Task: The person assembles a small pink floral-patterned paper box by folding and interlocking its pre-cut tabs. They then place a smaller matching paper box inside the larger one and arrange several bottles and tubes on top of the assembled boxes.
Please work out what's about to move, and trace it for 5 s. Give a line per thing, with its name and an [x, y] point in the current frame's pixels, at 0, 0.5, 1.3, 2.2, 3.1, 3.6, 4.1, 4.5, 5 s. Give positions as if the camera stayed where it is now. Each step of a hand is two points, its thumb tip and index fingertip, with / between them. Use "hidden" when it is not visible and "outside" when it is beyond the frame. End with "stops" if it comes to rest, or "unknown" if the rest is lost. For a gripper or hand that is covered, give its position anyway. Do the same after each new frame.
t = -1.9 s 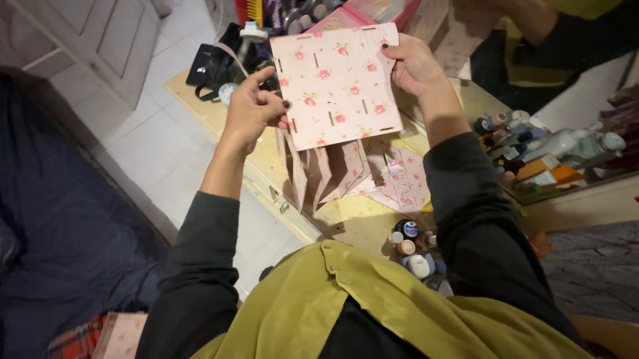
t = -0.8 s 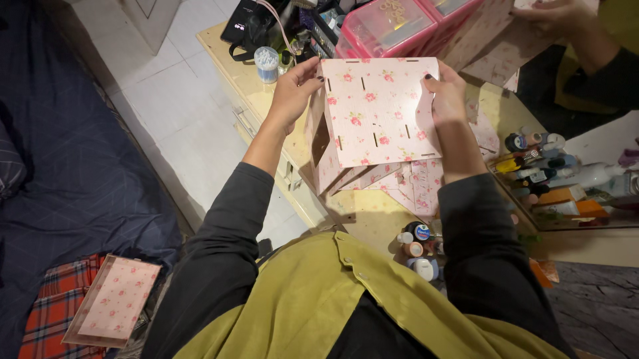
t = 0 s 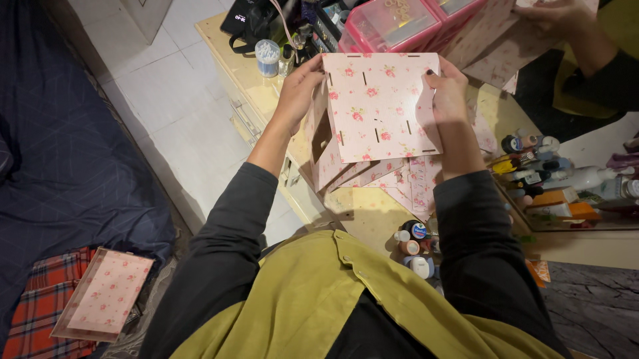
left hand: [320, 77]/[324, 57] [335, 92]/[324, 53] [334, 96]/[324, 56] [336, 114]/[324, 64] [324, 99]/[334, 70] [336, 105]/[333, 70] [338, 104]/[331, 71] [338, 106]/[331, 65] [344, 105]/[330, 64]
right hand: [428, 75]/[427, 55] [434, 73]/[429, 52] [430, 74]/[426, 55] [431, 74]/[428, 55] [434, 82]/[437, 64] [430, 82]/[435, 62] [435, 83]/[439, 64] [431, 73]/[433, 57] [430, 71]/[428, 53]

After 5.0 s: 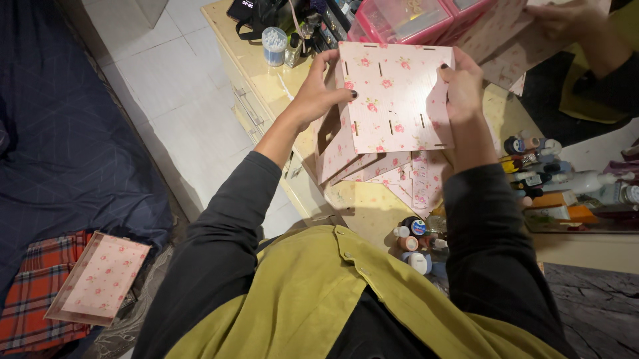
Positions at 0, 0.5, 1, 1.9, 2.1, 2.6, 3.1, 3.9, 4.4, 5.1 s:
pink floral slotted panel: [397, 98] [400, 97] [397, 93] [390, 91] [391, 91] [393, 95] [385, 99] [378, 101] [382, 103] [390, 102]
partly assembled pink floral box with dividers: [343, 154] [346, 153] [349, 155] [343, 155] [343, 157] [341, 159] [352, 160] [357, 162] [362, 162] [357, 168]
left hand: [351, 96]/[338, 53] [347, 89]/[336, 51] [358, 155]/[336, 94] [347, 136]/[333, 94] [343, 137]/[333, 97] [347, 138]/[340, 76] [350, 130]/[341, 75] [354, 133]/[337, 72] [355, 132]/[339, 73] [359, 130]/[342, 71]
right hand: [440, 65]/[439, 45] [446, 66]/[452, 45] [445, 62]/[453, 43] [442, 68]/[450, 46] [446, 69]/[457, 49] [446, 66]/[461, 44] [435, 75]/[454, 50] [425, 82]/[438, 56] [395, 161]/[430, 125] [437, 3]/outside

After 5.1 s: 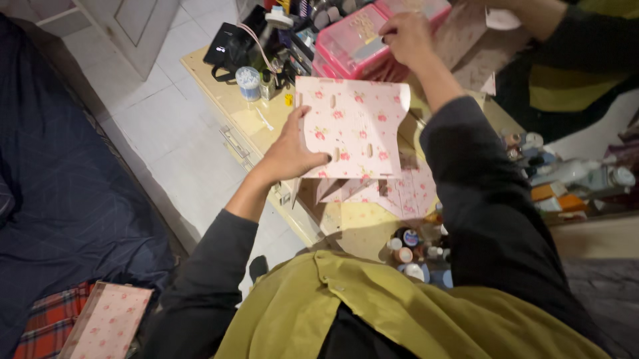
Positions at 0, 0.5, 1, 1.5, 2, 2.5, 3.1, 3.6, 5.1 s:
pink floral slotted panel: [350, 129] [349, 133] [342, 139] [339, 140] [338, 137] [340, 138] [341, 139] [342, 141] [336, 136]
partly assembled pink floral box with dividers: [334, 186] [334, 186] [334, 186] [334, 186] [334, 186] [334, 186] [334, 186] [334, 186] [308, 190]
left hand: [325, 158]/[303, 107] [322, 165]/[301, 111] [317, 137]/[304, 120] [313, 117]/[309, 98] [312, 115]/[309, 93] [312, 114]/[309, 90] [315, 117]/[309, 94] [315, 117]/[309, 96] [301, 130]/[284, 84]
right hand: [384, 37]/[382, 31] [374, 33]/[373, 32] [322, 84]/[320, 82] [323, 88]/[327, 86] [336, 89]/[333, 86] [372, 39]/[371, 36] [381, 94]/[377, 92] [394, 94]/[392, 93] [306, 95]/[302, 90]

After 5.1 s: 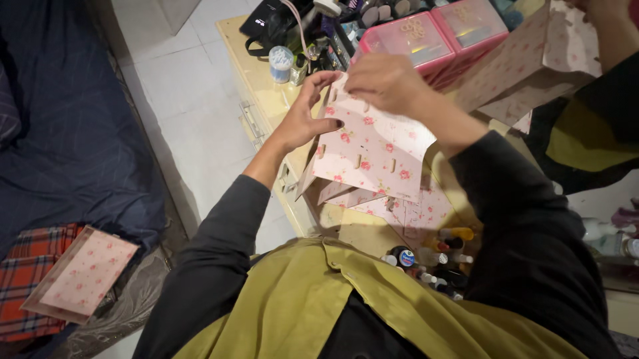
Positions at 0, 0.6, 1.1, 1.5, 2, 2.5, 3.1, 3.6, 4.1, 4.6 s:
pink floral slotted panel: [373, 141] [368, 142] [367, 146] [368, 148] [371, 153] [370, 151] [368, 136] [364, 128] [365, 132] [370, 135]
left hand: [339, 127]/[332, 77] [332, 126]/[335, 94] [327, 128]/[327, 108] [329, 134]/[330, 105] [328, 137]/[333, 104] [322, 136]/[328, 98] [322, 169]/[324, 125] [320, 155]/[314, 133] [317, 159]/[315, 138] [321, 162]/[319, 140]
right hand: [354, 93]/[352, 87] [347, 107]/[345, 102] [346, 109]/[338, 103] [343, 102]/[339, 97] [360, 85]/[356, 84] [415, 42]/[415, 37] [362, 111]/[362, 108] [327, 147]/[322, 141] [330, 139]/[320, 133] [331, 136]/[329, 132]

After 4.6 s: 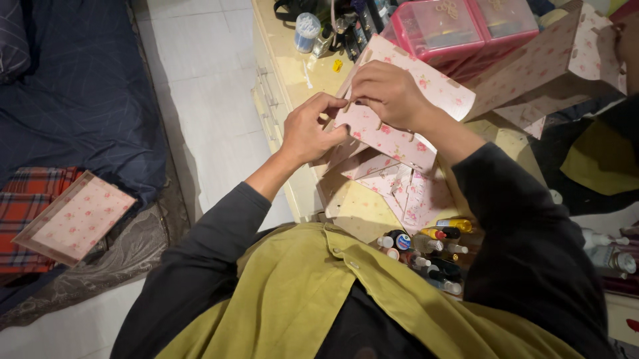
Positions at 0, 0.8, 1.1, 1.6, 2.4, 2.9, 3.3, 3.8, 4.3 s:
pink floral slotted panel: [398, 104] [405, 106] [405, 108] [394, 119] [396, 115] [392, 110] [396, 112] stops
left hand: [343, 127]/[343, 104] [342, 131]/[347, 102] [343, 132]/[348, 102] [377, 84]/[397, 58] [380, 84]/[388, 76] [380, 80]/[392, 68] [380, 80]/[393, 68] [380, 82]/[392, 70] [377, 84]/[390, 72]
right hand: [356, 101]/[356, 96] [458, 8]/[458, 4] outside [404, 67]/[405, 63] [393, 91]/[390, 89] [457, 6]/outside outside outside outside

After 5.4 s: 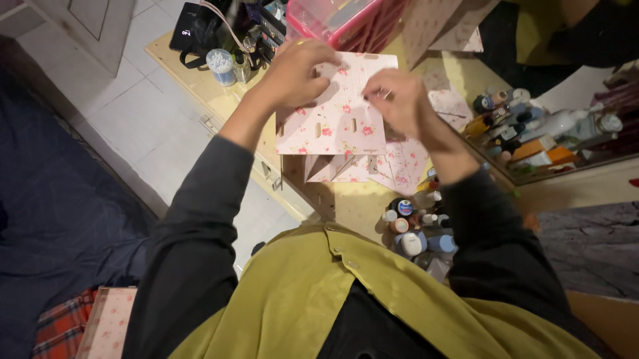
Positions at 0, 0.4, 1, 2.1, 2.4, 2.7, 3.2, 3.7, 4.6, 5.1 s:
pink floral slotted panel: [333, 104] [330, 104] [331, 107] [318, 67] [314, 70] [314, 72] [311, 72] [310, 78] [316, 63] [315, 67]
left hand: [324, 79]/[337, 61] [332, 132]/[346, 116] [336, 131]/[350, 126] [289, 79]/[297, 73] [285, 82]/[293, 74] [284, 84]/[291, 77] [282, 86]/[289, 80] [280, 89]/[287, 83] [295, 98]/[286, 81] [293, 108]/[287, 86]
right hand: [369, 96]/[368, 92] [358, 121]/[356, 122] [364, 143]/[358, 140] outside outside outside outside outside [309, 92]/[308, 88] [302, 83]/[301, 79]

